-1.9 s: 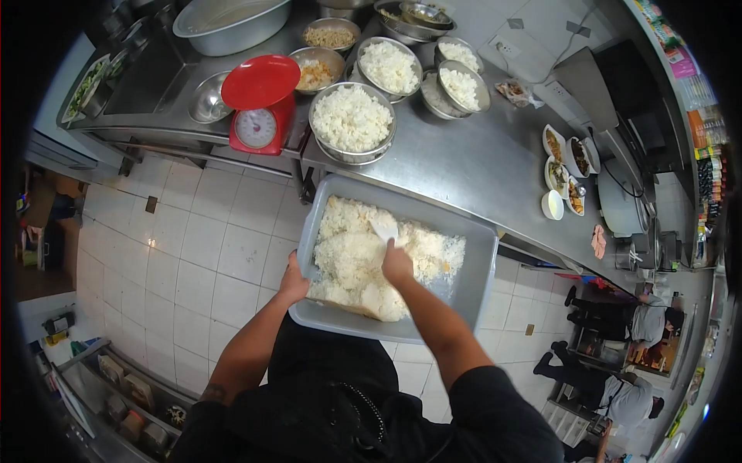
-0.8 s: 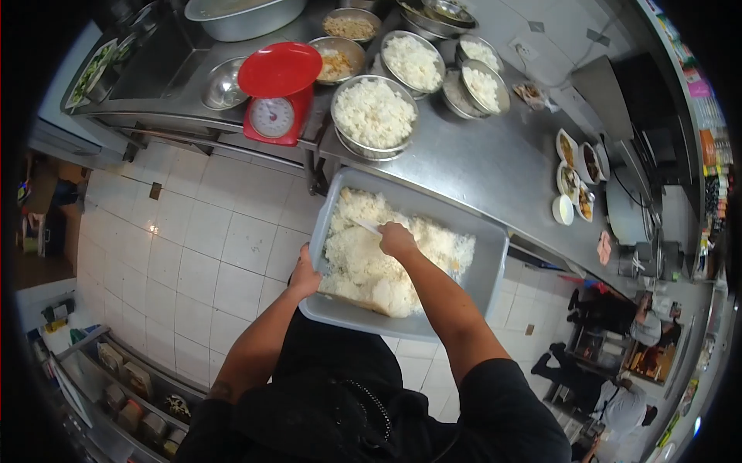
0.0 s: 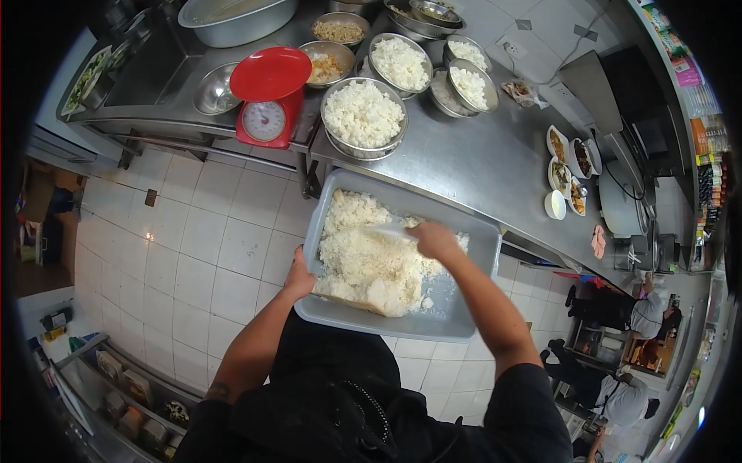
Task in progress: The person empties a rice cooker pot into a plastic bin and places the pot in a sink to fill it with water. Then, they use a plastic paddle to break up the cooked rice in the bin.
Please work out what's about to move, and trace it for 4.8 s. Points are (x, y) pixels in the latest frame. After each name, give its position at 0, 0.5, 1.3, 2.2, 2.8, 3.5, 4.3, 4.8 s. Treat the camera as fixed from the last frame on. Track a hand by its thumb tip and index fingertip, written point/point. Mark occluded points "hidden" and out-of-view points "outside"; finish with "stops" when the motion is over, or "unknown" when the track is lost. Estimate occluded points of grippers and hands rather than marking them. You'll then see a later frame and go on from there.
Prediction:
white plastic rice paddle: (394, 231) (375, 234) (346, 208) (431, 247) (405, 227) (431, 232) (426, 239) (403, 235)
right hand: (422, 240)/(407, 229) (399, 240)/(387, 230) (359, 223)/(362, 210) (435, 266)/(439, 263) (396, 246)/(396, 249) (430, 233)/(436, 247) (428, 258)/(427, 236) (419, 255)/(413, 237)

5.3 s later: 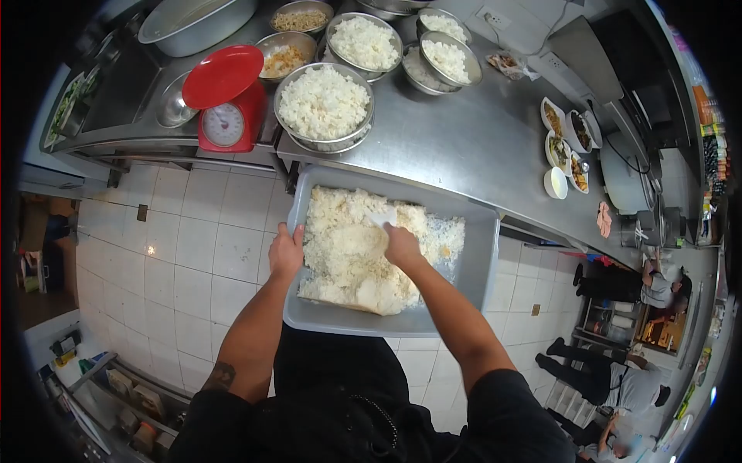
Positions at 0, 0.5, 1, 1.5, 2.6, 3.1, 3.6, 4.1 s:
white plastic rice paddle: (383, 220) (383, 230) (355, 226) (342, 224) (411, 225) (438, 233) (452, 260) (473, 240)
right hand: (393, 243)/(387, 227) (399, 245)/(391, 237) (369, 248)/(365, 235) (354, 246)/(348, 231) (408, 231)/(412, 230) (446, 256)/(444, 245) (456, 277)/(459, 268) (471, 261)/(471, 265)

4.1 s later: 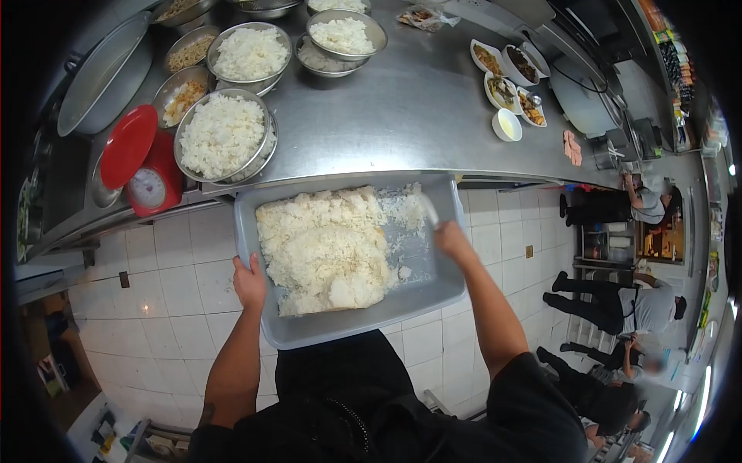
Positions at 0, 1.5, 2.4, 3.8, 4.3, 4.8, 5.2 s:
white plastic rice paddle: (430, 212) (365, 207) (353, 211) (333, 222) (342, 212) (352, 206) (324, 224)
right hand: (433, 234)/(436, 237) (383, 222)/(378, 211) (367, 235)/(367, 219) (339, 243)/(342, 228) (348, 230)/(346, 217) (358, 231)/(359, 212) (339, 246)/(335, 225)

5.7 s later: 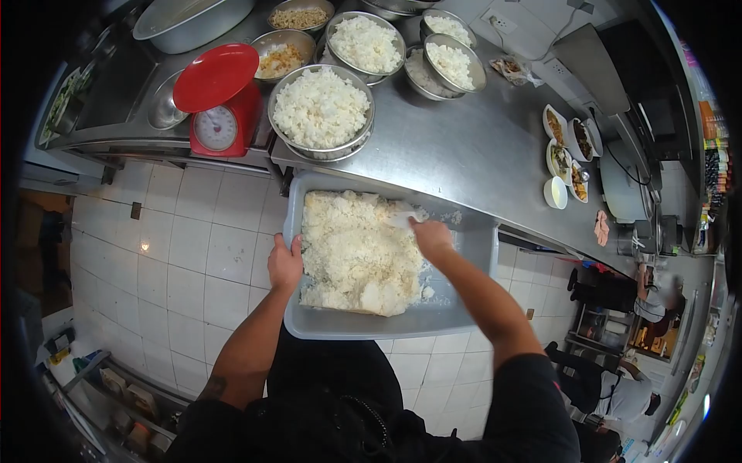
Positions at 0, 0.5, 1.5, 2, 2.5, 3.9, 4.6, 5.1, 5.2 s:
white plastic rice paddle: (406, 219) (417, 227) (420, 220) (394, 223) (408, 231) (368, 230) (358, 211) (337, 225) (324, 206)
right hand: (426, 234)/(413, 218) (429, 246)/(424, 228) (422, 240)/(430, 225) (402, 241)/(405, 224) (421, 251)/(422, 234) (378, 249)/(379, 228) (379, 237)/(369, 216) (361, 246)/(348, 225) (350, 224)/(338, 209)

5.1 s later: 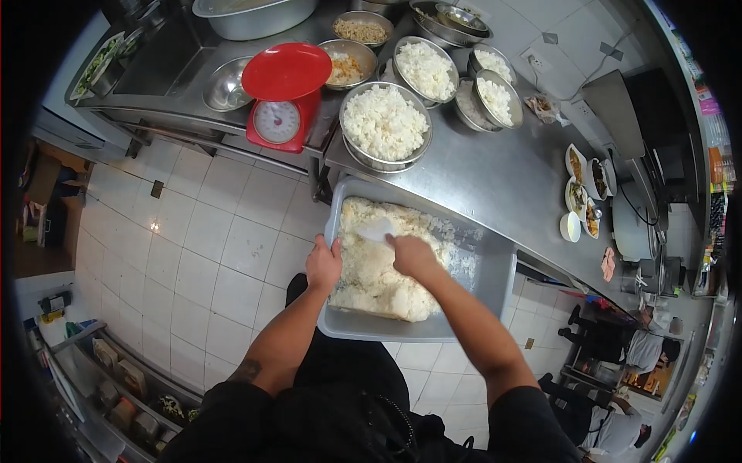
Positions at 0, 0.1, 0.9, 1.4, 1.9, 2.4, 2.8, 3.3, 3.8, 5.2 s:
white plastic rice paddle: (378, 233) (368, 213) (369, 238) (369, 221) (402, 228) (391, 240) (401, 255) (409, 268) (413, 266) (425, 269)
gray plastic bin of rice: (414, 264) (414, 263) (414, 259) (424, 264) (426, 268) (423, 270) (422, 275) (425, 277) (426, 275) (426, 271)
left hand: (338, 241)/(325, 243) (337, 240)/(325, 242) (339, 242)/(325, 241) (346, 246)/(331, 245) stops
right hand: (398, 254)/(387, 233) (391, 233)/(379, 217) (388, 257)/(378, 241) (383, 249)/(377, 228) (409, 246)/(411, 236) (403, 261)/(399, 245) (425, 267)/(416, 258) (438, 292)/(424, 273) (430, 291)/(420, 267) (446, 288)/(436, 268)

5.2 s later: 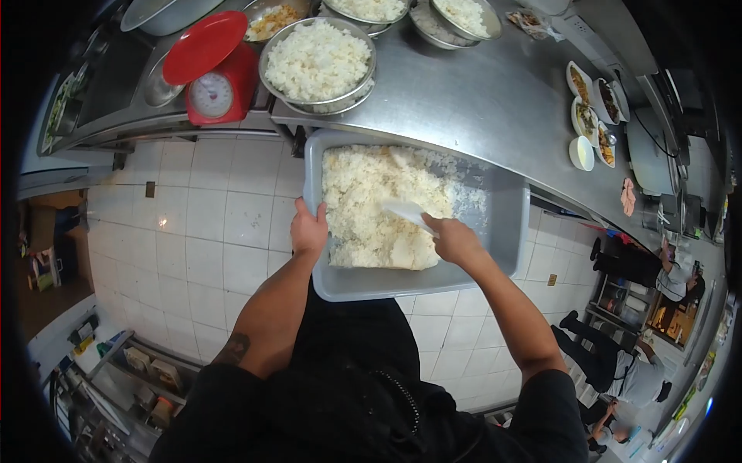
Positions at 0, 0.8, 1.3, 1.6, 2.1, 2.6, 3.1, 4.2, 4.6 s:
white plastic rice paddle: (409, 214) (375, 235) (374, 209) (379, 206) (357, 209) (354, 208) (385, 223) (431, 217) (436, 216)
gray plastic bin of rice: (414, 216) (413, 211) (400, 208) (390, 208) (400, 209) (410, 214) (416, 220) stops
right hand: (436, 234)/(423, 212) (403, 256)/(390, 233) (382, 230)/(380, 206) (408, 229)/(391, 204) (382, 238)/(373, 212) (381, 226)/(367, 206) (406, 241)/(395, 220) (439, 245)/(436, 217) (454, 220)/(449, 218)

